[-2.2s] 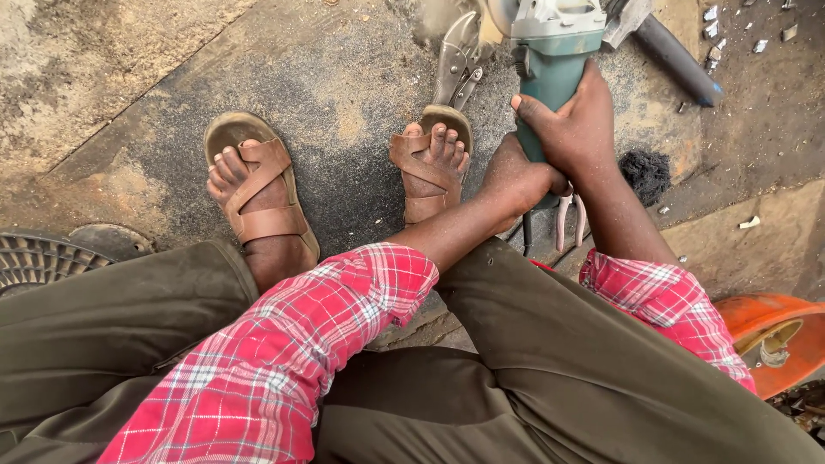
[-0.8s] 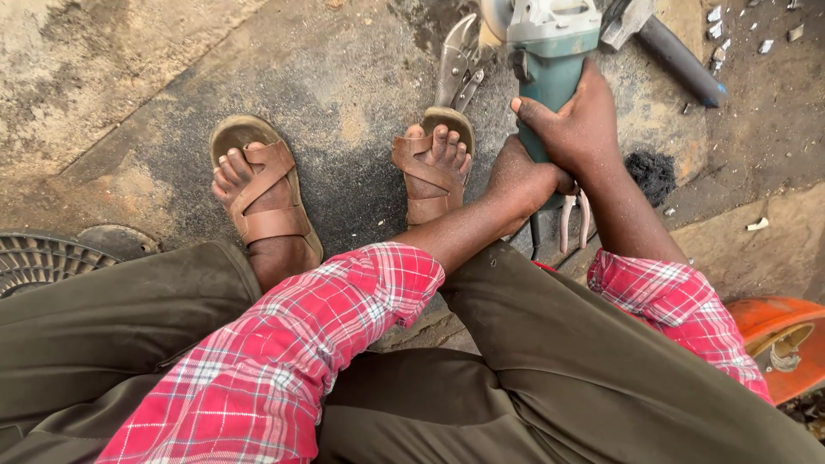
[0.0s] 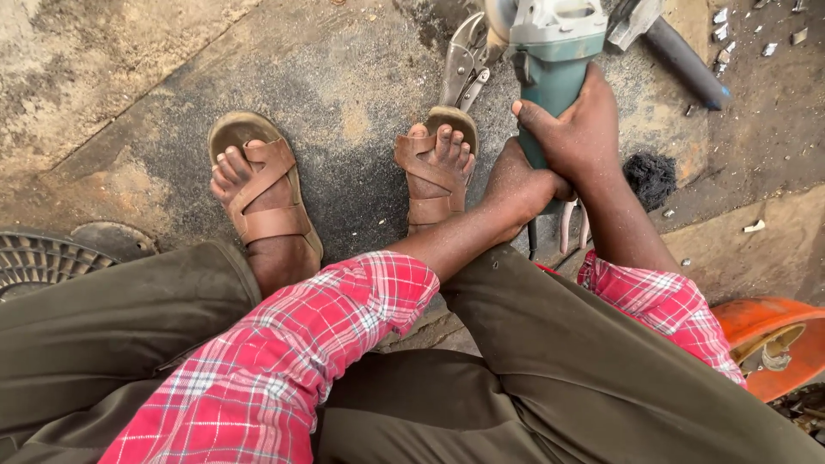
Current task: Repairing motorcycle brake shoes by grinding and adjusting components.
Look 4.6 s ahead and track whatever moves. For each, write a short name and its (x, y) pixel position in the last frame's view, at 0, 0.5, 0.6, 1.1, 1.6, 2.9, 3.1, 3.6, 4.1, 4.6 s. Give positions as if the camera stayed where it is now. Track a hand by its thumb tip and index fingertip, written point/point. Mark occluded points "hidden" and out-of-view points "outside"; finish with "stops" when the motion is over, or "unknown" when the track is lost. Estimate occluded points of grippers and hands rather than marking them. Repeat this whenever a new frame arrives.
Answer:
teal angle grinder: (556, 72) (557, 69) (564, 67) (558, 62) (556, 57) (556, 47) (554, 48) (547, 54) (546, 55) (547, 70)
left hand: (570, 193)/(562, 169) (573, 192)/(559, 171) (573, 189)/(552, 165) (572, 187)/(557, 167) (576, 184)/(564, 167) (584, 175)/(572, 159) (587, 173)/(572, 152) (596, 172)/(585, 156) (595, 171)/(583, 158) (566, 184)/(547, 162)
right hand: (517, 111)/(556, 70) (522, 109)/(557, 70) (522, 104)/(561, 68) (522, 103)/(558, 68) (522, 100)/(549, 66) (524, 89)/(558, 50) (521, 97)/(555, 55) (522, 102)/(553, 51) (521, 99)/(554, 47) (517, 102)/(557, 57)

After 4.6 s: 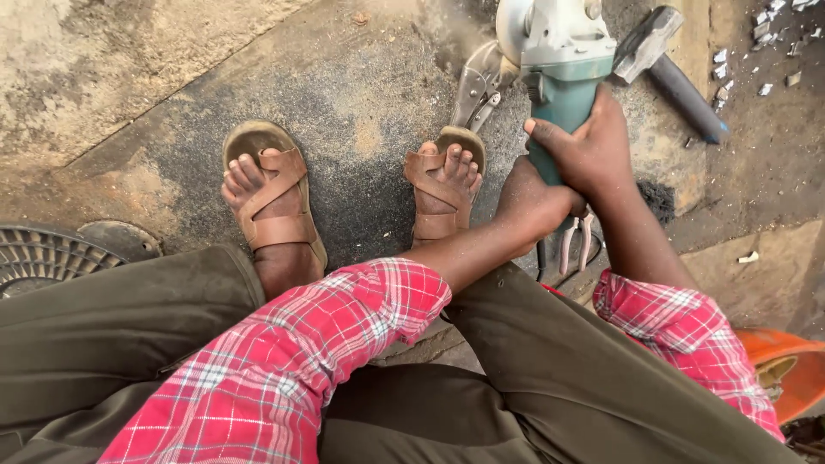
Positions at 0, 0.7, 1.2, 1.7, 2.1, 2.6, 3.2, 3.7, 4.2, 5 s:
left hand: (580, 202)/(561, 180) (573, 214)/(561, 198) (584, 210)/(574, 197) stops
right hand: (534, 119)/(575, 79) (534, 122)/(574, 91) (535, 120)/(572, 93) (534, 122)/(570, 89) (530, 131)/(573, 85) (534, 134)/(570, 92) (536, 125)/(574, 92) (535, 127)/(577, 91) (530, 136)/(568, 97) (532, 136)/(572, 97)

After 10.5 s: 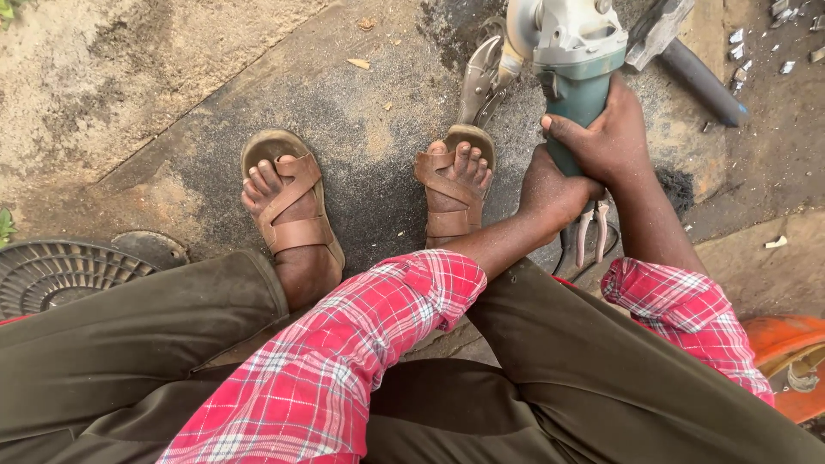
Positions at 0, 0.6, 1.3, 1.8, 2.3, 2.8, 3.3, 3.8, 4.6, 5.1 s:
teal angle grinder: (579, 88) (579, 53) (572, 48) (569, 51) (557, 45) (562, 45) (564, 45) (570, 45) (590, 80) (556, 60)
left hand: (603, 192)/(577, 167) (616, 160)/(599, 144) (618, 156)/(600, 141) (621, 154)/(603, 138) (619, 139)/(581, 121) (625, 139)/(589, 122) (629, 137)/(605, 124) (631, 140)/(582, 124) (604, 199)/(573, 163) (599, 161)/(556, 128)
right hand: (545, 123)/(585, 82) (549, 96)/(580, 48) (545, 96)/(578, 42) (544, 98)/(576, 45) (537, 93)/(564, 38) (541, 94)/(568, 39) (544, 96)/(566, 32) (549, 96)/(579, 49) (557, 110)/(578, 83) (526, 99)/(555, 54)

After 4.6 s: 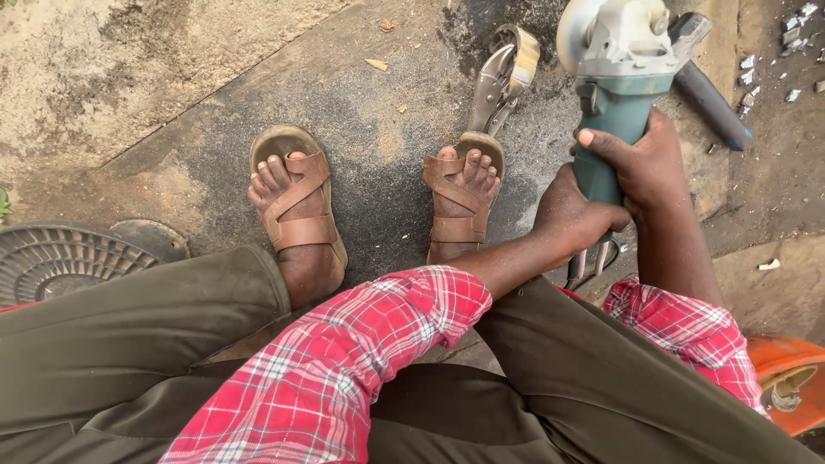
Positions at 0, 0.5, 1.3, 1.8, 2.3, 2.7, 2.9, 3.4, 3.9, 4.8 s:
teal angle grinder: (620, 106) (588, 83) (577, 48) (578, 49) (580, 45) (582, 47) (585, 54) (611, 115) (597, 120) (614, 38)
left hand: (622, 222)/(592, 184) (620, 184)/(578, 149) (636, 136)/(597, 113) (637, 138)/(590, 114) (644, 132)/(587, 113) (640, 138)/(591, 114) (636, 148)/(592, 127) (628, 230)/(593, 190) (646, 221)/(614, 191) (710, 130)/(647, 97)
right hand: (586, 132)/(607, 107) (556, 118)/(587, 77) (554, 91)/(580, 50) (556, 91)/(574, 54) (560, 87)/(568, 51) (560, 91)/(569, 55) (560, 94)/(569, 68) (576, 140)/(593, 112) (565, 170)/(582, 133) (567, 88)/(582, 66)

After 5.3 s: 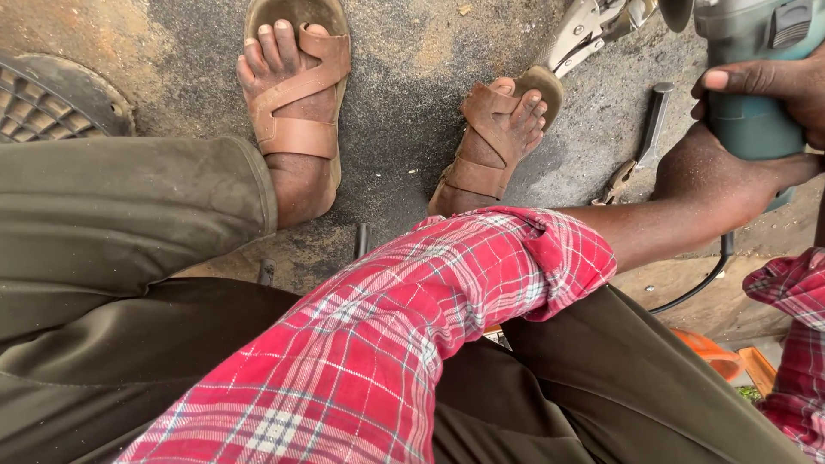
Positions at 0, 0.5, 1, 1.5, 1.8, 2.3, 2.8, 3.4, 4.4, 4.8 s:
teal angle grinder: (758, 44) (760, 33) (765, 41) (761, 51) (758, 56) (781, 25) (763, 33) stops
left hand: (823, 169)/(743, 131) outside/(756, 119) outside/(776, 139) (818, 175)/(762, 144) (821, 178)/(767, 146) outside/(764, 130) (822, 164)/(757, 130) (819, 170)/(763, 146) (809, 171)/(765, 148) (807, 173)/(760, 143)
right hand: (709, 81)/(705, 86) (709, 70)/(710, 75) (714, 75)/(719, 65) (703, 79)/(724, 48) (700, 86)/(724, 49) (724, 55)/(732, 41) (712, 64)/(715, 41) (707, 63)/(716, 52) (708, 58)/(744, 20) (707, 65)/(747, 18)

